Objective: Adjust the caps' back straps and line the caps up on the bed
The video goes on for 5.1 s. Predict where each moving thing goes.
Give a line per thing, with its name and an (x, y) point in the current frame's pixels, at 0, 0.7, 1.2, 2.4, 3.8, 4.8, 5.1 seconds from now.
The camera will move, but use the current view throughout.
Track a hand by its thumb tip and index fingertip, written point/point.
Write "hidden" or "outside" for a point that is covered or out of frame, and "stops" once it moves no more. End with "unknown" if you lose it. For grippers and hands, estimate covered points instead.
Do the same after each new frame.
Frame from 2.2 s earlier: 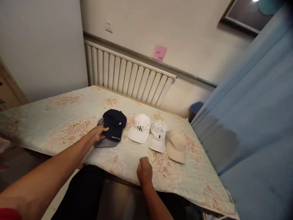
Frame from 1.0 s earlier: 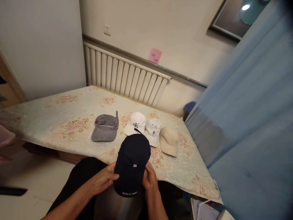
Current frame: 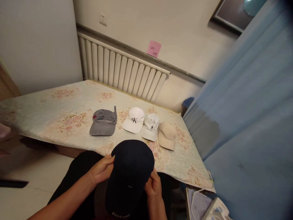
navy baseball cap: (130, 176) (129, 179) (129, 180) (125, 185) (131, 149) (131, 157) (131, 159)
left hand: (117, 158)/(121, 154) (118, 156)/(122, 153) (117, 153)/(122, 157) (119, 163)/(120, 163) (128, 131)/(124, 131) (135, 148)/(132, 149) (136, 151)/(133, 150)
right hand: (148, 170)/(148, 160) (155, 165)/(151, 162) (153, 167)/(151, 163) (147, 176)/(144, 170) (151, 132)/(153, 131) (140, 144)/(139, 146) (139, 146)/(139, 149)

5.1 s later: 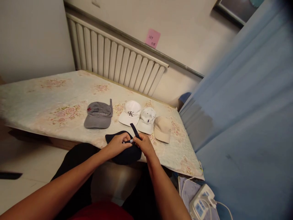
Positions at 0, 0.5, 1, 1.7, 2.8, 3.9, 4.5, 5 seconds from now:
navy baseball cap: (126, 150) (125, 151) (123, 151) (120, 152) (120, 151) stops
left hand: (131, 144)/(128, 142) (129, 146)/(127, 145) (128, 144)/(126, 144) (127, 146)/(123, 149) (124, 147)/(123, 147) (125, 146)/(123, 149) (119, 146)/(117, 148) (116, 151)/(117, 147)
right hand: (134, 138)/(135, 141) (132, 140)/(133, 143) (129, 146)/(126, 143) (127, 147)/(127, 148) (130, 144)/(126, 144) (125, 149)/(125, 145) (122, 148)/(124, 149) (121, 146)/(120, 147)

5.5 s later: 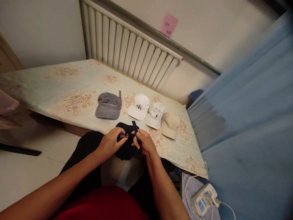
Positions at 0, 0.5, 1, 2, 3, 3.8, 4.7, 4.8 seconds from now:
navy baseball cap: (127, 142) (127, 141) (124, 140) (124, 141) (124, 142) (124, 142) (121, 145) (121, 145)
left hand: (126, 136)/(124, 135) (124, 134)/(125, 130) (122, 130)/(123, 127) (122, 129)/(124, 129) (126, 136)/(127, 133) (126, 137)/(126, 133) (125, 142)/(126, 142) (124, 142)/(127, 142)
right hand: (137, 132)/(133, 133) (135, 134)/(134, 131) (132, 133)/(130, 137) (130, 135)/(128, 140) (127, 135)/(127, 139) (131, 147)/(129, 144) (131, 144)/(130, 142) (132, 144)/(130, 142)

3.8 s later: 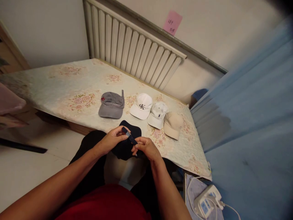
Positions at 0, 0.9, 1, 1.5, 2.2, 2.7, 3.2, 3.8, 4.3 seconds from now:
left hand: (129, 136)/(129, 133) (128, 142)/(129, 142) (127, 141)/(130, 141) (131, 135)/(129, 141) (130, 141)/(128, 145) (130, 143)/(127, 145) (132, 137)/(128, 144) (129, 147)/(127, 147) (131, 148)/(127, 147)

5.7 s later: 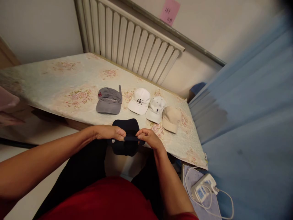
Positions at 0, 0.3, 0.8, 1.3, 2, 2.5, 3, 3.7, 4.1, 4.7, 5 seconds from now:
navy baseball cap: (126, 138) (130, 136) (140, 131) (144, 126) (144, 125) (144, 126) (144, 126) (143, 127) (142, 127) stops
left hand: (125, 141)/(121, 141) (128, 142)/(126, 141) (149, 128)/(143, 128) (155, 127)/(153, 127) (146, 136)/(148, 134) (146, 135)/(147, 134) (148, 134)/(148, 135) (149, 139)/(151, 138) (149, 137)/(151, 138) (147, 134)/(146, 135) (146, 134)/(145, 134)
right hand: (138, 137)/(137, 136) (141, 131)/(140, 130) (159, 129)/(157, 129) (150, 136)/(149, 136) (151, 135)/(150, 136) (151, 136)/(150, 136) (149, 137)/(149, 138) (149, 137)/(149, 138) (149, 136)/(149, 138) (149, 135)/(150, 136) (149, 134)/(150, 134)

